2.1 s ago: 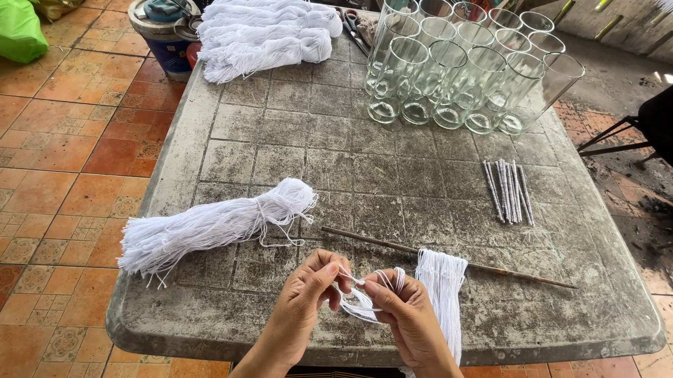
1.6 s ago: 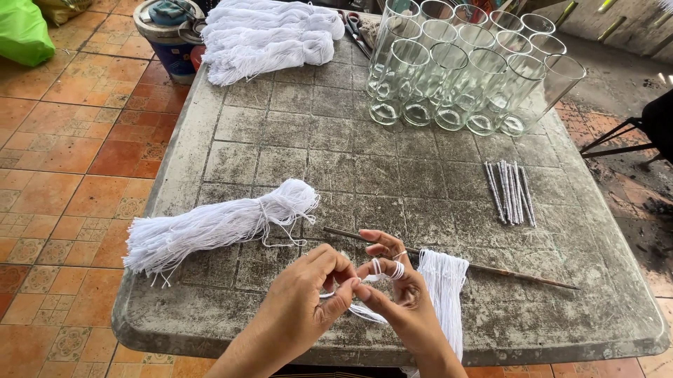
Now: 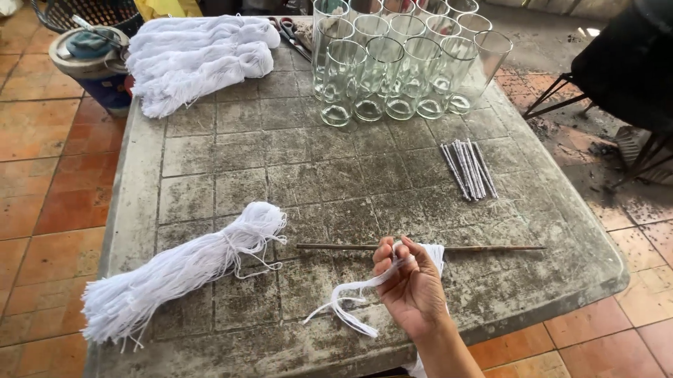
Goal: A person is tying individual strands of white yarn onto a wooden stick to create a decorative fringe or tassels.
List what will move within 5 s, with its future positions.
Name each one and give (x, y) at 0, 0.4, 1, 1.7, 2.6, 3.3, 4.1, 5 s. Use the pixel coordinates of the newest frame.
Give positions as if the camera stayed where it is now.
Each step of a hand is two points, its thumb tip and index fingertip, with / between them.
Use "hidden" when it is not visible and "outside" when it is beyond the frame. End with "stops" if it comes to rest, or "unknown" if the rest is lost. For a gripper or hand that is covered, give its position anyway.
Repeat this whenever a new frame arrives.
small bunch of white yarn loops: (360, 287) (345, 288) (336, 290) (296, 297) (386, 299) (362, 301) (319, 302) (375, 291)
single white yarn strand: hidden hidden hidden (252, 247) (344, 287) (298, 308) (279, 304) (330, 273)
right hand: (403, 243)/(401, 251) (394, 247)/(387, 239) (365, 245)/(364, 252) (270, 259)/(269, 261) (400, 266)/(407, 266) (328, 313)/(322, 299) (295, 317)/(302, 321) (380, 247)/(386, 255)

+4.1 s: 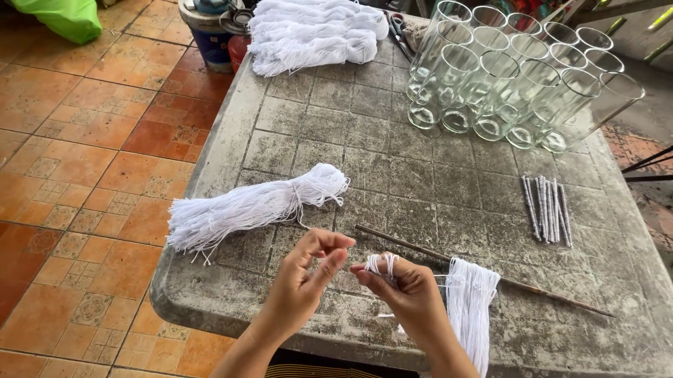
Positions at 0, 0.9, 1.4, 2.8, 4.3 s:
small bunch of white yarn loops: (387, 275) (438, 285) (425, 265) (415, 286) (400, 308)
single white yarn strand: (352, 262) (401, 254) (389, 269) (400, 269) (383, 263)
left hand: (343, 258)/(350, 250) (348, 278)/(360, 284) (370, 268)/(376, 256) (399, 270)/(391, 269) (375, 257)/(375, 264)
right hand: (361, 280)/(366, 286) (455, 246)/(459, 255) (410, 271)/(408, 265) (403, 274)/(403, 273) (401, 270)/(387, 263)

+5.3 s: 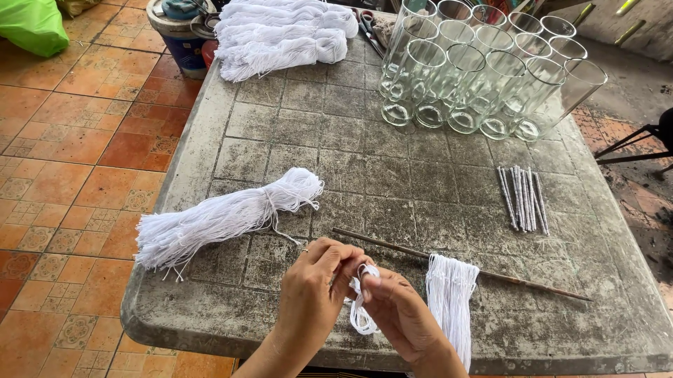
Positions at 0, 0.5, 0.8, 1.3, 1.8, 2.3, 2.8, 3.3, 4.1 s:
small bunch of white yarn loops: (363, 305) (369, 280) (347, 286) (334, 267) (336, 253) (316, 241) (396, 255) (439, 301) (402, 307)
single white yarn strand: hidden hidden hidden hidden hidden (302, 216) (338, 233) (361, 281) (311, 291)
left hand: (356, 263)/(360, 255) (359, 286)/(359, 288) (356, 293)/(348, 248) (338, 294)/(332, 248) (279, 196)/(279, 191) (287, 198)/(287, 201) (326, 216)/(343, 211) (301, 284)/(310, 274) (284, 291)/(279, 285)
right hand: (368, 279)/(361, 284) (411, 246)/(362, 232) (359, 261)/(335, 256) (330, 261)/(320, 252) (324, 199)/(327, 197) (316, 231)/(320, 235) (370, 274)/(371, 277) (463, 261)/(464, 269) (331, 304)/(337, 294)

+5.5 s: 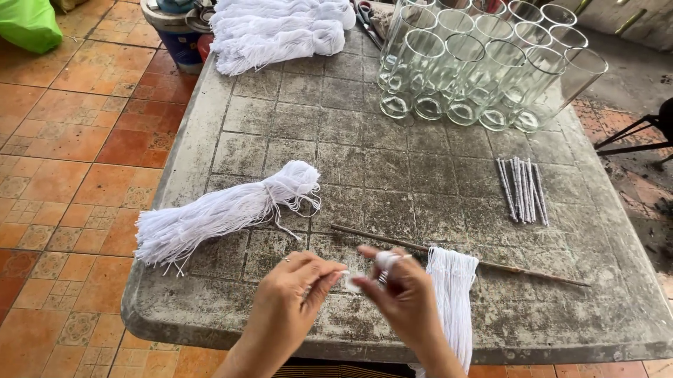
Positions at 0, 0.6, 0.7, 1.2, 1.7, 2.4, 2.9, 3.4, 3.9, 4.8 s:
small bunch of white yarn loops: (386, 267) (378, 251) (355, 261) (354, 287) (372, 297) (378, 293) (379, 294) (379, 294) (385, 301) (377, 315)
single white yarn strand: (350, 278) (339, 263) (331, 259) (300, 289) (310, 334) (366, 272) (358, 270) (352, 273) (346, 282) (347, 275)
left hand: (336, 278)/(339, 267) (317, 274)/(318, 269) (323, 278)/(323, 273) (337, 292)/(337, 286) (348, 285)/(342, 278) (362, 276)/(356, 276) (356, 275)/(350, 275) (357, 279)/(344, 277) (346, 271)/(346, 277) (337, 261)/(336, 271)
right hand: (365, 275)/(374, 272) (357, 270)/(354, 249) (338, 280)/(336, 257) (346, 301)/(333, 288) (359, 282)/(360, 281) (362, 277)/(370, 263) (359, 283)/(365, 264) (359, 282)/(364, 260) (402, 267)/(397, 278) (359, 278)/(353, 278)

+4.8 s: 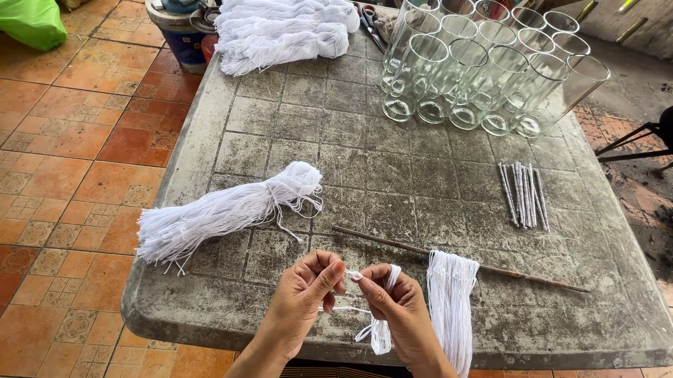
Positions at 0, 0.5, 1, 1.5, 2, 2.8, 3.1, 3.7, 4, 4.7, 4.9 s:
small bunch of white yarn loops: (382, 320) (383, 313) (388, 305) (387, 308) (402, 300) (411, 302) (413, 308) (398, 324) stops
single white yarn strand: (352, 279) (349, 289) (355, 286) (357, 291) (367, 292) (404, 270) (409, 284) (409, 289) (401, 296) (394, 294) (394, 293)
left hand: (342, 265)/(341, 275) (343, 274)/(343, 283) (357, 282)/(348, 290) (357, 285)/(354, 294) (360, 312)/(352, 314) (413, 288)/(392, 264) (405, 298)/(398, 299) (410, 299)/(412, 288) (389, 291)/(389, 298) (391, 283)/(383, 291) (391, 288)/(380, 281)
right hand: (363, 283)/(358, 283) (372, 281)/(359, 279) (360, 279)/(363, 276) (358, 291)/(361, 290) (367, 287)/(372, 283) (442, 276)/(399, 252) (459, 273)/(416, 245) (422, 283)/(397, 273) (422, 285)/(413, 310) (403, 286)/(399, 311) (404, 285)/(401, 302)

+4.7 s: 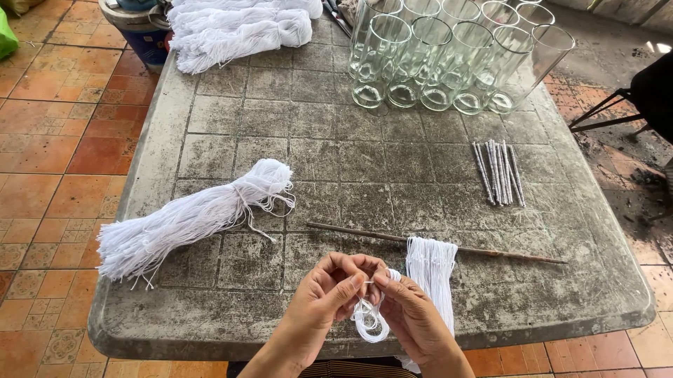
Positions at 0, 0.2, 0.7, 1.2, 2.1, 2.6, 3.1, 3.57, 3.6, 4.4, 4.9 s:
wooden stick with white yarn fringe: (435, 244) (435, 244) (435, 244) (435, 244) (435, 244) (440, 240) (364, 269) (341, 271) (340, 271) (454, 241) (468, 241)
small bunch of white yarn loops: (372, 315) (372, 316) (371, 311) (382, 287) (388, 313) (455, 329) (495, 320) (491, 316) (493, 318) hidden hidden
left hand: (363, 274)/(356, 283) (365, 279)/(354, 273) (359, 283)/(359, 270) (363, 296)/(358, 295) (381, 303)/(391, 279) (396, 249)/(407, 226) (333, 268)/(322, 261) (307, 269)/(297, 265) (308, 273)/(298, 267) (396, 249)/(399, 237) (429, 240)/(428, 232)
right hand: (377, 275)/(376, 301) (380, 275)/(377, 291) (379, 283)/(375, 291) (428, 248)/(390, 231) (397, 340)/(381, 340) (515, 321)/(489, 337) (533, 277)/(507, 268) (535, 274)/(510, 274) (541, 275)/(508, 276) (420, 345)/(410, 336) unknown

